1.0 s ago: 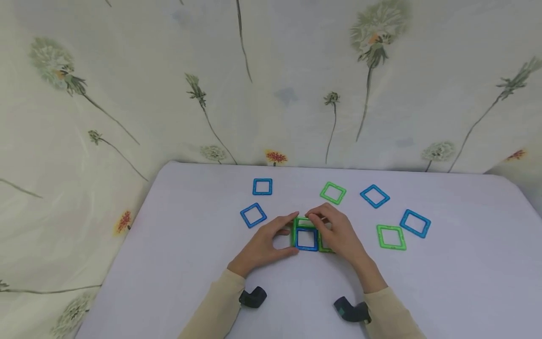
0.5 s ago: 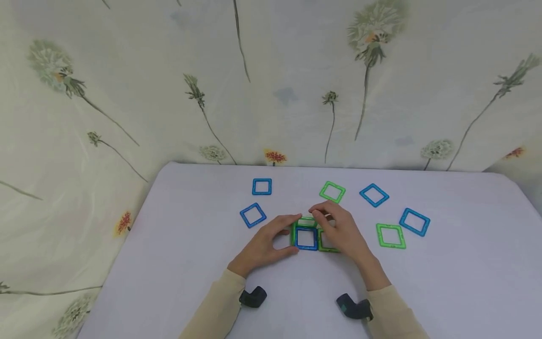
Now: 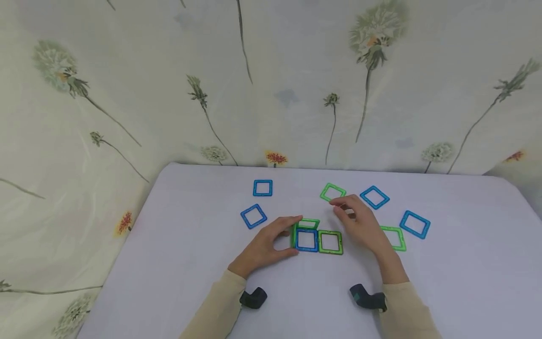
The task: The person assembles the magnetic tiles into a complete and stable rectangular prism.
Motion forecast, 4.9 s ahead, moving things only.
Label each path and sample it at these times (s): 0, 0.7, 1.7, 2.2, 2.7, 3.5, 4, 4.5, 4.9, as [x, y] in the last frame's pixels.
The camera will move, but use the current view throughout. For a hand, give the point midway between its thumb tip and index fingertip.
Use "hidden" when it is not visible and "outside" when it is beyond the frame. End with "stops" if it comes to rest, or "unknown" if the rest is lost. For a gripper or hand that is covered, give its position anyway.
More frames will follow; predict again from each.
green square magnetic tile: [333, 193] [333, 194] [334, 194] [335, 194] [337, 196] [336, 204] [335, 206] [335, 211] [334, 214]
right hand: [340, 205] [345, 198] [344, 203] [347, 199] [353, 195] [352, 198] [351, 200] [351, 203] [350, 207]

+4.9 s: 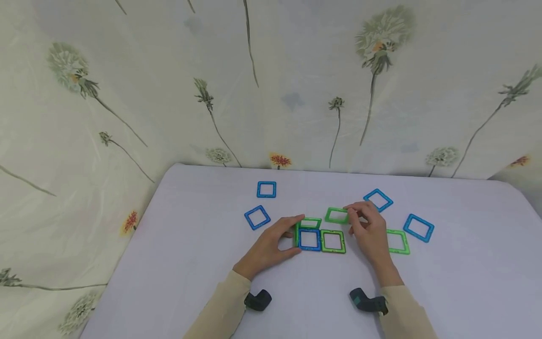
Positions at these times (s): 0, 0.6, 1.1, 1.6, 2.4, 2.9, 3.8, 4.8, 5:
green square magnetic tile: [338, 216] [337, 218] [336, 221] [334, 223] stops
right hand: [354, 209] [353, 211] [352, 213] [351, 214] [349, 217] [349, 218] [348, 216] [403, 212] [411, 216]

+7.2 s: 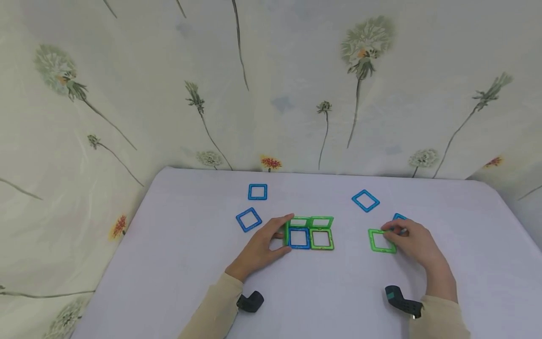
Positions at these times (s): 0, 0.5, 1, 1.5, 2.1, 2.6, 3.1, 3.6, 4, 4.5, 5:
green square magnetic tile: [383, 240] [377, 240] [374, 232] [372, 229] [363, 227] [357, 228] [353, 233] [351, 235] [347, 237] stops
right hand: [389, 230] [387, 229] [387, 225] [386, 223] [379, 224] [373, 227] [368, 226] [364, 229] [360, 231] [358, 230] [354, 232]

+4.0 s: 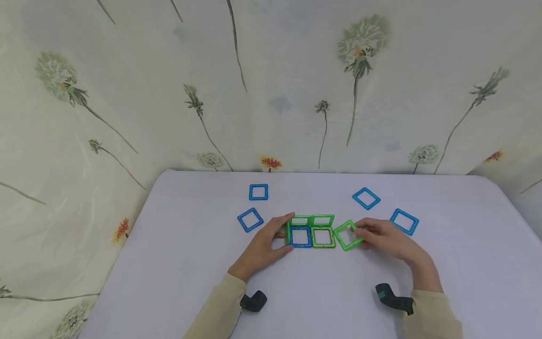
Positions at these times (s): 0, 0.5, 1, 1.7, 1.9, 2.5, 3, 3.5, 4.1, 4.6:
green square magnetic tile: [348, 235] [345, 233] [345, 233] [341, 233] [340, 232] [338, 231] stops
right hand: [361, 228] [358, 228] [355, 229] [351, 231] [350, 231] [345, 230] [345, 231] [344, 230] [348, 227] [377, 217]

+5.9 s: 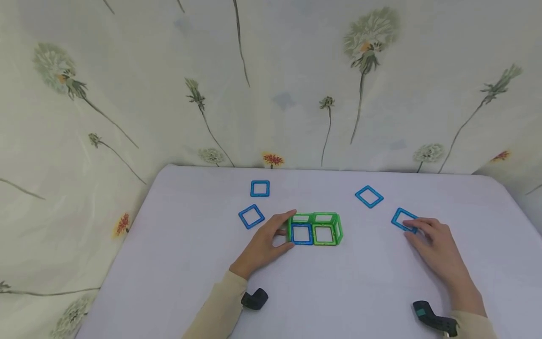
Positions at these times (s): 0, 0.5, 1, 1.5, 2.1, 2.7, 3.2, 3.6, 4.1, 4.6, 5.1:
blue square magnetic tile: [406, 220] [406, 220] [412, 216] [413, 208] [398, 206] [385, 208] [367, 214] [357, 217] [347, 223] [332, 227] [325, 231]
right hand: [411, 226] [413, 227] [427, 218] [431, 209] [416, 206] [404, 208] [389, 213] [378, 216] [366, 220] [351, 225] [344, 227]

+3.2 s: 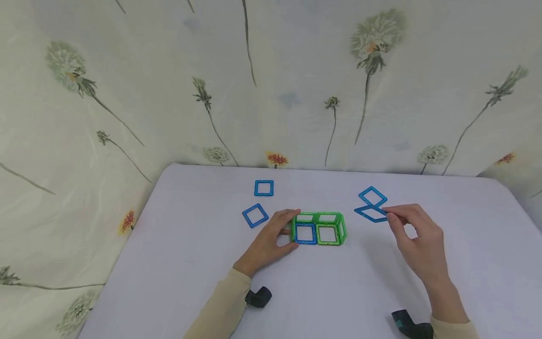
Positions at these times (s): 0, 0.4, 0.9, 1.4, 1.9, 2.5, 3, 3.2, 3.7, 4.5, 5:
blue square magnetic tile: [372, 214] [362, 217] [351, 221] [337, 226] [330, 229] [319, 233] [316, 236] [314, 237] stops
right hand: [393, 213] [383, 216] [370, 220] [355, 224] [348, 227] [335, 231] [331, 234] [329, 235] [327, 234] stops

